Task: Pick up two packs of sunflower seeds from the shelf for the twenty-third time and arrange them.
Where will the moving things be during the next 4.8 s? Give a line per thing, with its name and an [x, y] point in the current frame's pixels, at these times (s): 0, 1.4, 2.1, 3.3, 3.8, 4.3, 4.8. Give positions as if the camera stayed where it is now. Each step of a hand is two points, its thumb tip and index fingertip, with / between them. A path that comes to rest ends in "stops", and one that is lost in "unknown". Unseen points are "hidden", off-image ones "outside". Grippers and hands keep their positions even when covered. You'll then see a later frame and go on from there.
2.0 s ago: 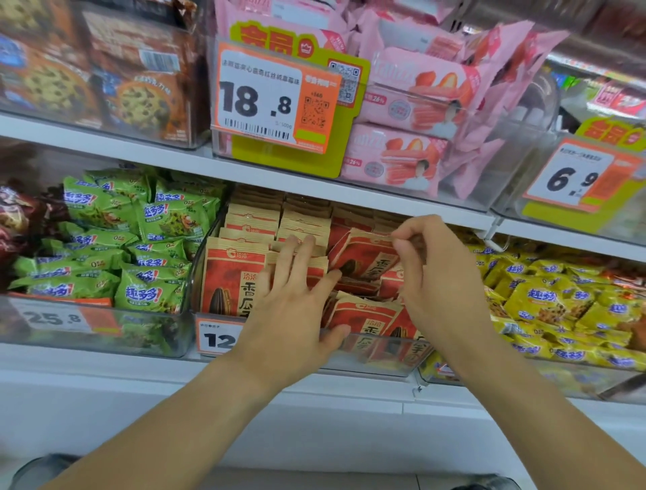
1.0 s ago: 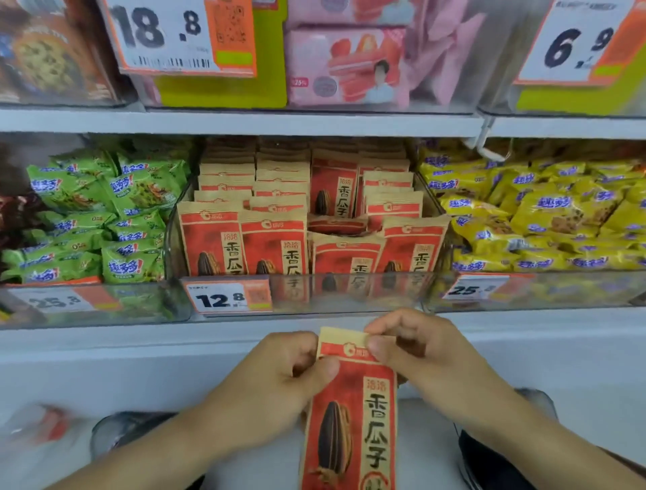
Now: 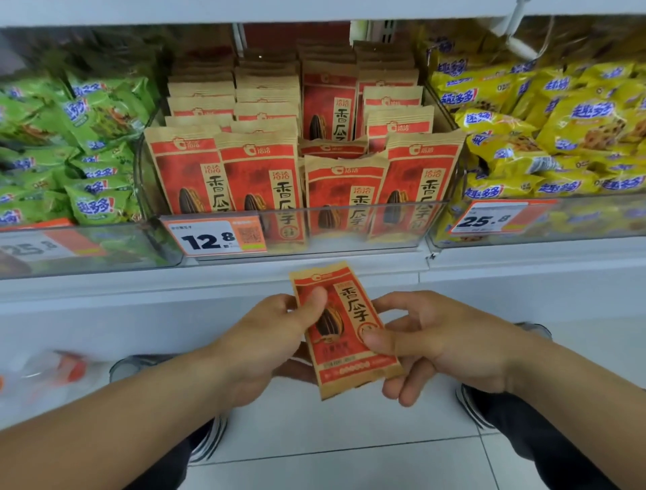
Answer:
red and tan sunflower seed pack: [343, 329] [351, 341] [361, 369] [354, 331] [359, 325] [352, 337] [356, 327]
left hand: [333, 294]/[340, 322] [322, 301]/[323, 319] [351, 312]/[347, 334] [344, 345]/[341, 360] [356, 380]/[345, 348] [351, 329]/[346, 327] [338, 313]/[347, 314]
right hand: [363, 337]/[352, 328] [369, 320]/[380, 319] [367, 299]/[376, 326] [360, 374]/[376, 398] [361, 365]/[368, 380] [340, 387]/[364, 394] [380, 290]/[378, 306]

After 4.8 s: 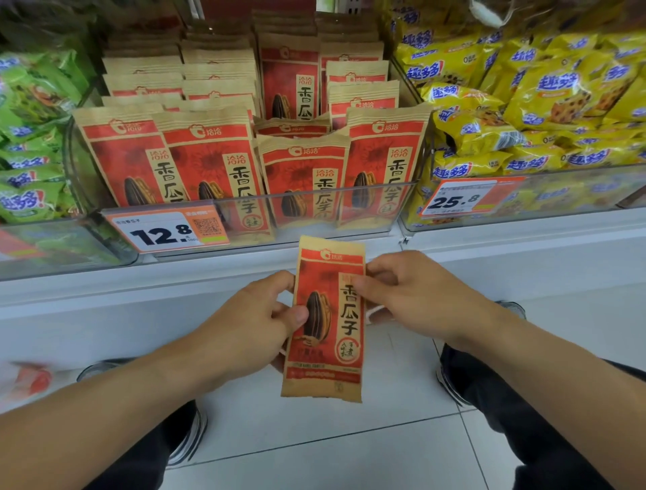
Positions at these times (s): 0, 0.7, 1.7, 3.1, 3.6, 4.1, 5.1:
red and tan sunflower seed pack: [326, 318] [304, 339] [327, 320] [333, 307] [324, 325] [326, 315] [321, 344]
left hand: [307, 304]/[316, 305] [317, 267]/[313, 252] [345, 308]/[318, 316] [348, 342]/[327, 349] [316, 312]/[332, 303] [307, 296]/[318, 282] [314, 268]/[313, 214]
right hand: [350, 278]/[349, 294] [320, 295]/[330, 298] [339, 274]/[334, 280] [349, 355]/[354, 331] [317, 354]/[322, 346] [356, 275]/[358, 263] [331, 291]/[338, 283]

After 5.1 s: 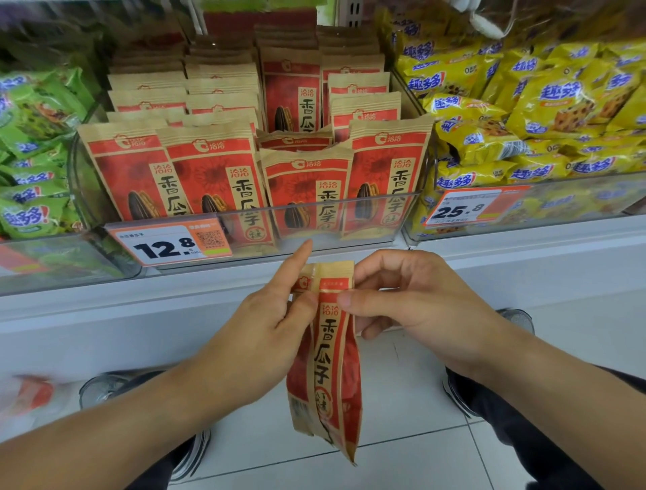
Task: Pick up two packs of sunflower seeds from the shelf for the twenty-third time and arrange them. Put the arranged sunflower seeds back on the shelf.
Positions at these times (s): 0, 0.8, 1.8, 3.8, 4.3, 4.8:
red and tan sunflower seed pack: [326, 359] [349, 329] [338, 311] [428, 26] [293, 69] [277, 100]
left hand: [318, 281]/[316, 226] [362, 350]/[332, 231] [329, 364]/[327, 239] [269, 197]/[287, 143] [271, 214]/[292, 152] [282, 193]/[287, 149]
right hand: [336, 304]/[343, 296] [362, 269]/[365, 258] [340, 326]/[341, 250] [397, 185]/[446, 134] [345, 79]/[325, 45] [304, 97]/[292, 84]

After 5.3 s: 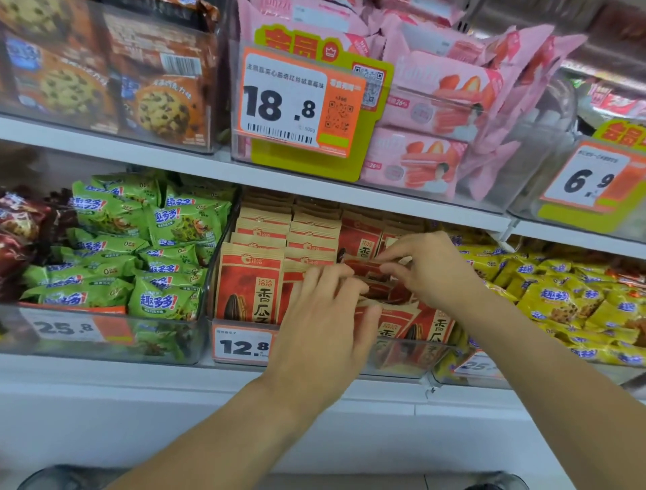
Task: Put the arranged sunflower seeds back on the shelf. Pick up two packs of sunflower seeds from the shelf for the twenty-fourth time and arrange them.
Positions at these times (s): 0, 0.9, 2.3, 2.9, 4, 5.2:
red and tan sunflower seed pack: [369, 270] [370, 286] stops
red and tan sunflower seed pack: [358, 240] [359, 246] [371, 448] [387, 475] [359, 452] outside
left hand: [373, 302]/[362, 294] [378, 280]/[355, 290] [366, 398]/[367, 422] [381, 465]/[378, 454] [364, 461]/[357, 454] [360, 444]/[363, 456]
right hand: [380, 264]/[374, 259] [367, 242]/[368, 228] [415, 373]/[402, 369] [403, 396]/[387, 418] outside/[374, 457] [379, 433]/[377, 452]

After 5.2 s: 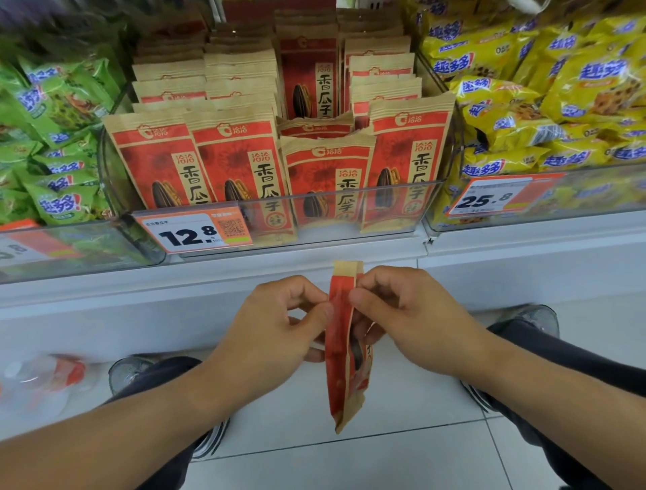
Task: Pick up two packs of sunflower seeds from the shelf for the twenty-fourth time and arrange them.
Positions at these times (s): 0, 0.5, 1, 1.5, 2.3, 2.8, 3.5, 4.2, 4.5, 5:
red and tan sunflower seed pack: [347, 346] [352, 330] [346, 321] [351, 323] [339, 328] [338, 317] [337, 340] [369, 298] [358, 303] [367, 303]
left hand: [330, 306]/[333, 316] [351, 361]/[332, 361] [338, 350]/[334, 368] [356, 345]/[342, 351] [315, 301]/[328, 315] [335, 273]/[345, 246] [339, 274]/[361, 295] [355, 342]/[348, 350] [344, 348]/[338, 370] [350, 347]/[343, 363]
right hand: [352, 293]/[351, 310] [366, 279]/[367, 297] [341, 378]/[362, 391] [363, 371]/[362, 383] [372, 298]/[379, 299] [372, 286]/[366, 282] [355, 303]/[352, 297] [380, 284]/[380, 281] [357, 294]/[372, 307] [373, 359]/[370, 367]

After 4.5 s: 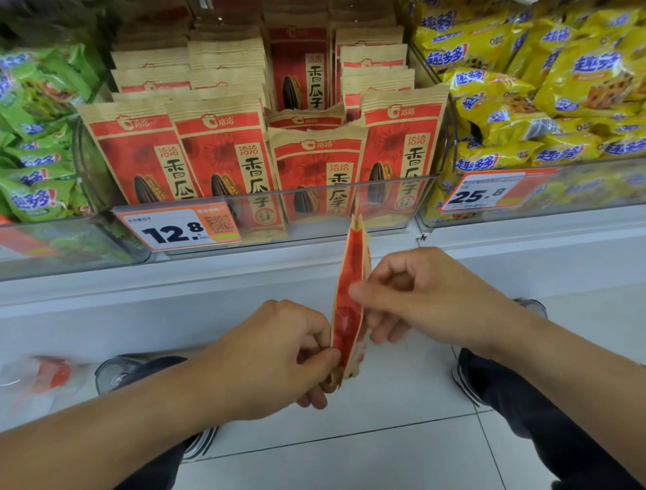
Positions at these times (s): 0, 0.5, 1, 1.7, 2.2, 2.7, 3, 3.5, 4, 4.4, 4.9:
red and tan sunflower seed pack: [350, 301] [359, 301] [343, 320] [352, 309] [341, 335] [327, 352] [332, 353] [346, 310] [341, 319] [343, 317] [333, 312]
left hand: [336, 347]/[330, 370] [343, 346]/[335, 363] [351, 312]/[361, 307] [332, 299]/[339, 295] [324, 281]/[327, 259] [326, 274]/[339, 270] [328, 273]/[343, 269] [361, 331]/[328, 219] [350, 363]/[319, 235] [337, 364]/[321, 240] [371, 342]/[336, 226]
right hand: [349, 292]/[364, 305] [365, 358]/[362, 366] [330, 381]/[350, 384] [367, 281]/[370, 270] [356, 286]/[370, 286] [340, 314]/[353, 307] [342, 309]/[349, 303] [370, 263]/[364, 267] [351, 326]/[344, 265] [354, 325]/[343, 260] [334, 319]/[334, 249]

